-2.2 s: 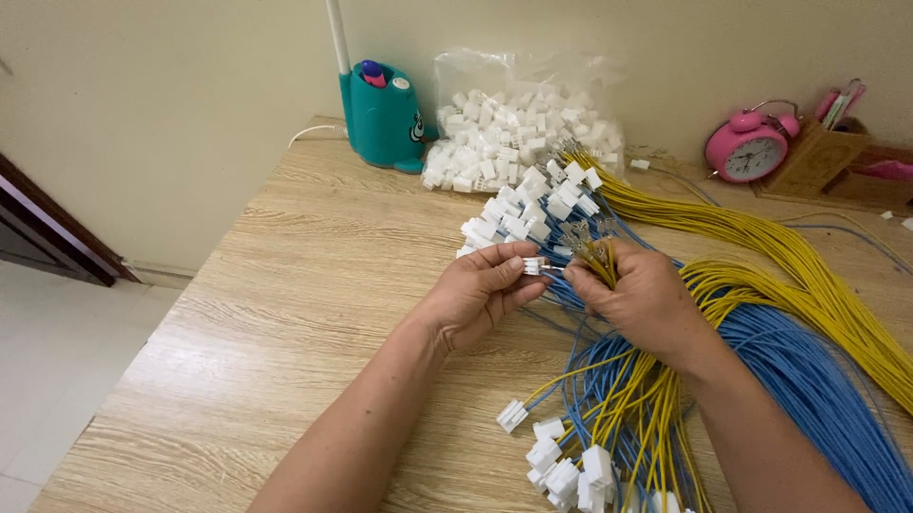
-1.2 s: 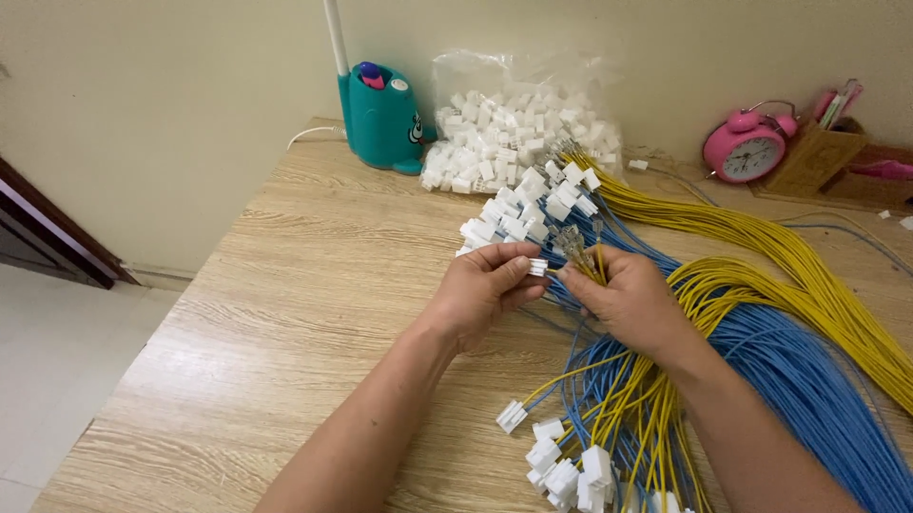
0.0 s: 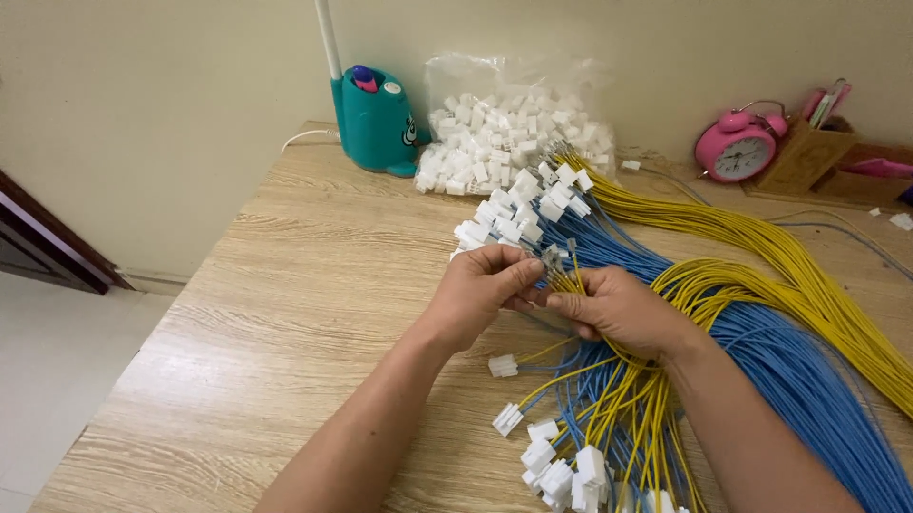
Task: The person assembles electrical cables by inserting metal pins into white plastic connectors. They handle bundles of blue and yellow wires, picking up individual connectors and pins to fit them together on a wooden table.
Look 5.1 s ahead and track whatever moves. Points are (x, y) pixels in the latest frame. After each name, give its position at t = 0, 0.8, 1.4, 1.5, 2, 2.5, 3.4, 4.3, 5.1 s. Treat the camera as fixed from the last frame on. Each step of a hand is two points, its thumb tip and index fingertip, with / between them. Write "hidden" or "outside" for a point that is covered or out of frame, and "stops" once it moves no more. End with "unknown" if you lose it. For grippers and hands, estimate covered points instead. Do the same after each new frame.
white plastic connector on blue wire: hidden hidden (476, 287) (476, 287) (476, 289) (477, 292) (518, 262) (522, 270) (521, 269)
left hand: (542, 264)/(538, 267) (507, 235)/(519, 243) (472, 294)/(465, 278) (466, 288)/(470, 277) (472, 297)/(492, 294) (471, 301)/(485, 291) (513, 260)/(524, 249) (513, 254)/(532, 262) (518, 253)/(519, 263)
right hand: (541, 297)/(559, 311) (562, 268)/(572, 278) (558, 268)/(570, 278) (560, 270)/(569, 279) (560, 273)/(568, 283) (560, 270)/(571, 284) (569, 264)/(570, 269) (567, 276)/(571, 272) (561, 283)/(569, 286)

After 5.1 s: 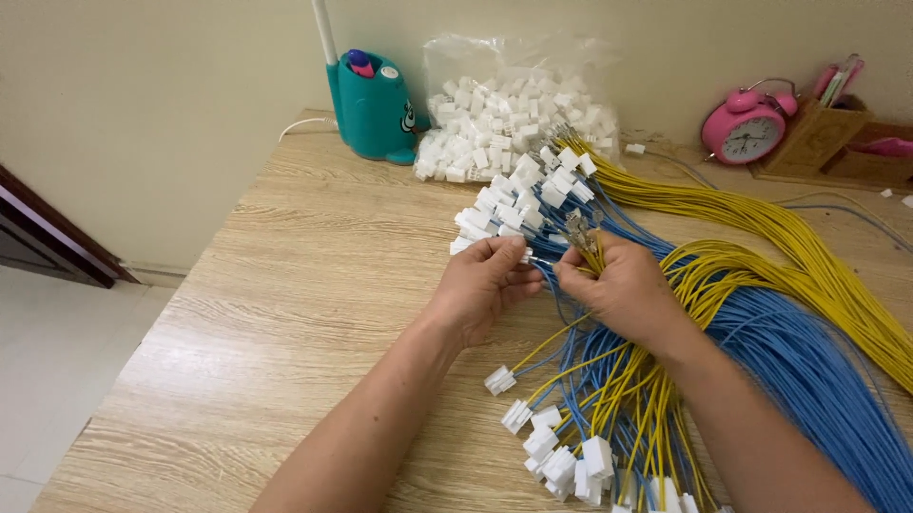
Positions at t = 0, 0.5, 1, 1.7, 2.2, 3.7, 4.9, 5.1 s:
bundle of yellow wires with metal pins: (638, 325) (634, 327) (632, 330) (628, 336) (625, 334) (622, 338) (631, 330) (636, 328)
white plastic connector on blue wire: (524, 255) (534, 262) (535, 267) (495, 326) stops
left hand: (520, 239)/(521, 249) (530, 244)/(530, 254) (532, 250)/(534, 258) (556, 283)/(550, 284) (533, 246)/(534, 254) (478, 277)/(496, 272) (517, 241)/(522, 236) (521, 249)/(523, 233)
right hand: (564, 269)/(572, 272) (557, 264)/(561, 272) (549, 266)/(555, 278) (548, 284)/(558, 284) (556, 272)/(559, 280) (556, 263)/(567, 286) (577, 249)/(571, 259) (582, 248)/(580, 254)

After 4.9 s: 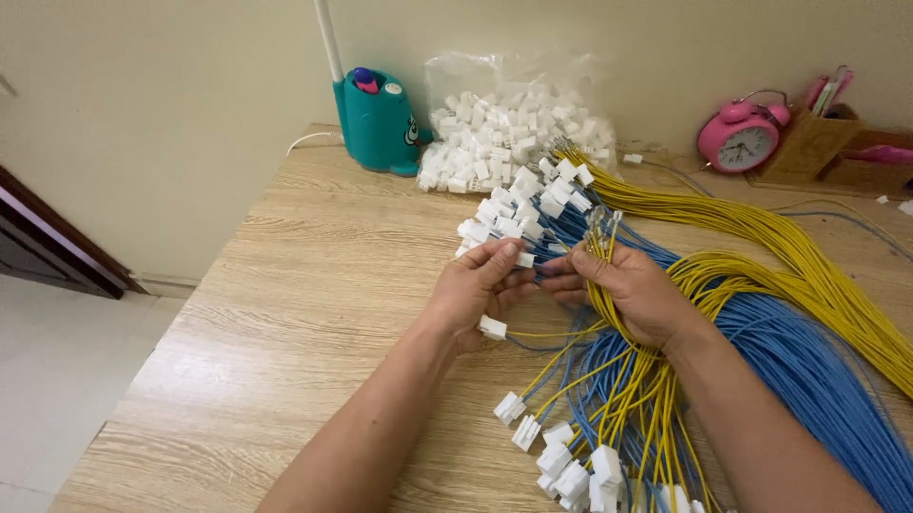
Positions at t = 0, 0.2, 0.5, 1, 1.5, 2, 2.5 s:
bundle of yellow wires with metal pins: (628, 333) (632, 331) (647, 329) stops
right hand: (574, 255)/(569, 265) (579, 254)/(577, 260) (575, 266)/(583, 275) (580, 264)/(590, 280) (576, 265)/(610, 307) (578, 257)/(614, 306) (575, 257)/(598, 294)

